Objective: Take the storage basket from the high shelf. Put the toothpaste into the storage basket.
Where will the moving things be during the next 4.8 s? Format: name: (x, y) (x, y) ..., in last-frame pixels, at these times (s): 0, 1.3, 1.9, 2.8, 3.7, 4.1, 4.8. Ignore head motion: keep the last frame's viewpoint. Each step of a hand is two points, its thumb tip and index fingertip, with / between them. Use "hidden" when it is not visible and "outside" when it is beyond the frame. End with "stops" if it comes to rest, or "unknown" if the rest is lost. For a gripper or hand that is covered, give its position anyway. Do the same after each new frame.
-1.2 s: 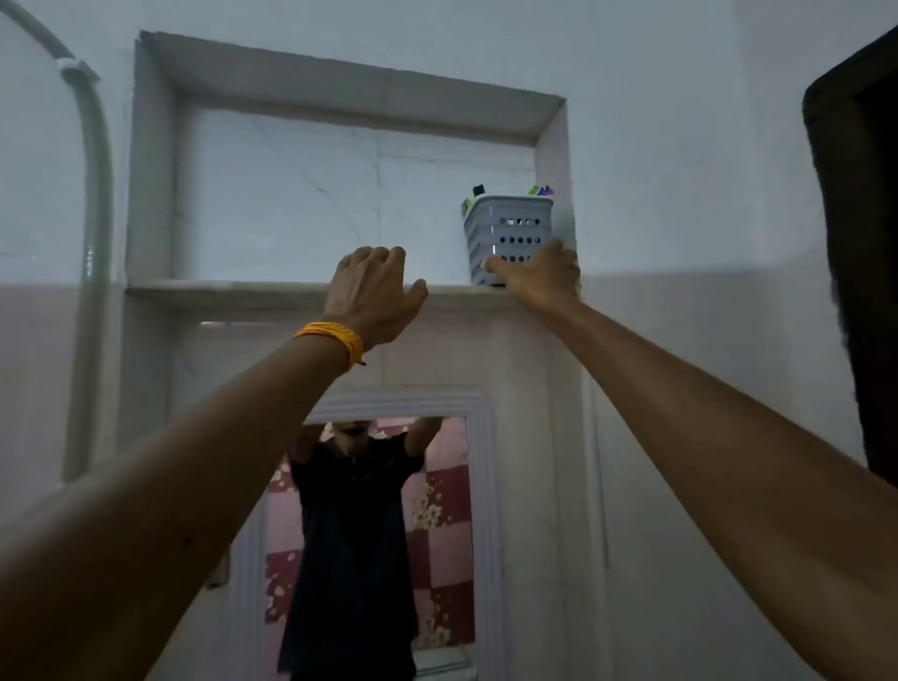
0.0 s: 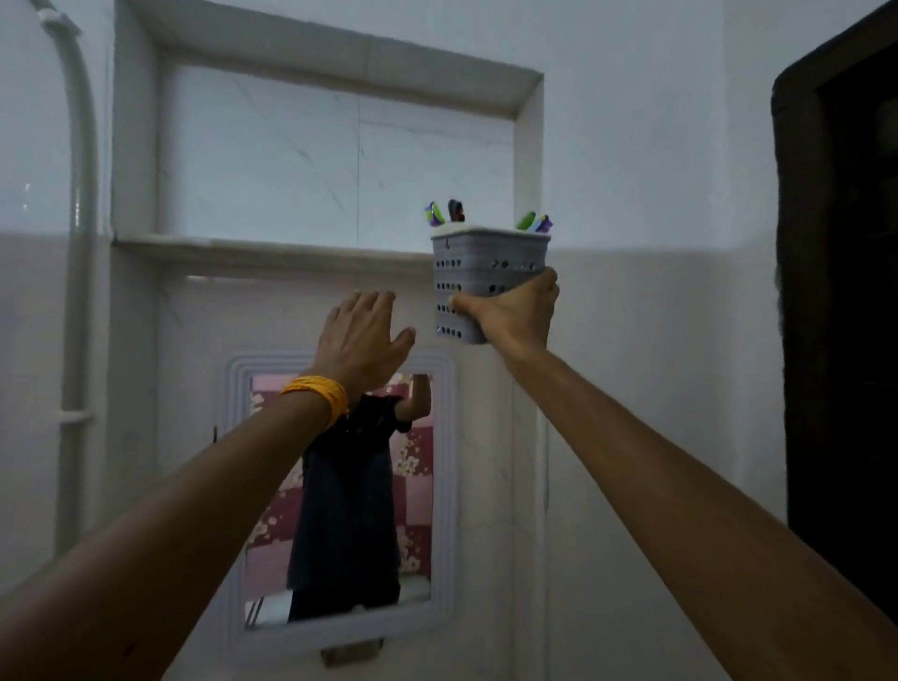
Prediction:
gray perforated storage basket: (488, 281) outside outside outside outside outside outside
left hand: (412, 327)/(389, 298) outside outside outside outside outside (339, 680)/(327, 679)
right hand: (452, 298)/(529, 274) outside outside outside outside outside outside

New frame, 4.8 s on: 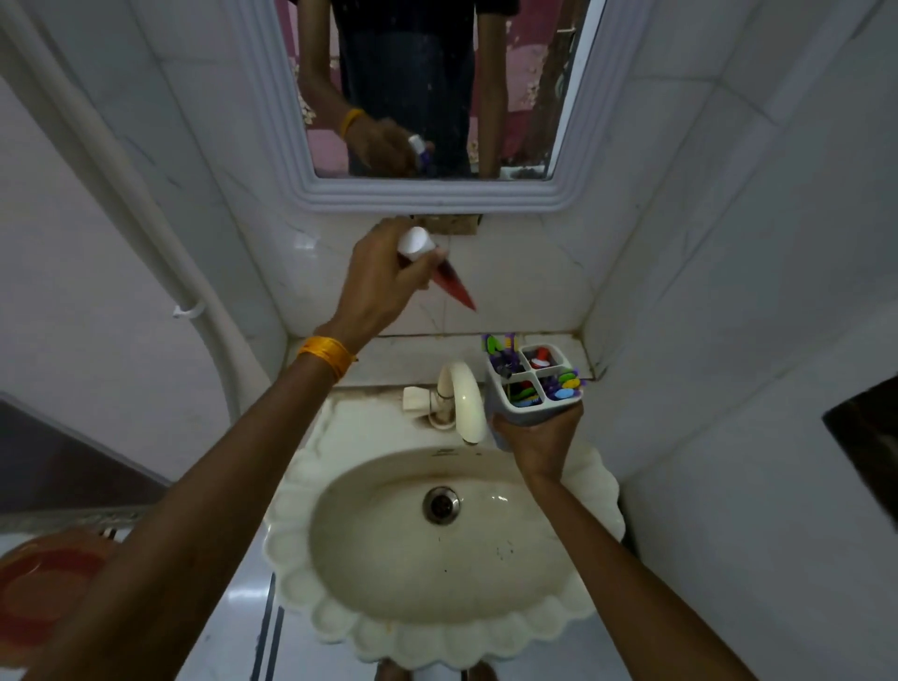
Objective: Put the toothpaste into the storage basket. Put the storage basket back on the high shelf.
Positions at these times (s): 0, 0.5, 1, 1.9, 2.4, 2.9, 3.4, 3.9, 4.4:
gray perforated storage basket: (533, 385) (537, 387) (535, 384) (541, 382) (539, 378) (566, 329) outside hidden hidden
small red toothpaste tube: (540, 358) (541, 357) (539, 354) hidden hidden (577, 283) hidden hidden hidden
purple and red toothpaste tube with white cap: (442, 272) (525, 354) (520, 361) (537, 379) (533, 378) (560, 304) outside hidden hidden
left hand: (440, 247)/(425, 244) (539, 328)/(508, 318) (534, 326)/(501, 327) (548, 342)/(517, 334) (544, 342)/(521, 339) (497, 208)/(477, 210) outside unknown
right hand: (488, 412)/(554, 383) (489, 413)/(559, 384) (489, 408)/(557, 382) (490, 401)/(562, 380) (494, 398)/(559, 379) (528, 334)/(591, 310) outside unknown

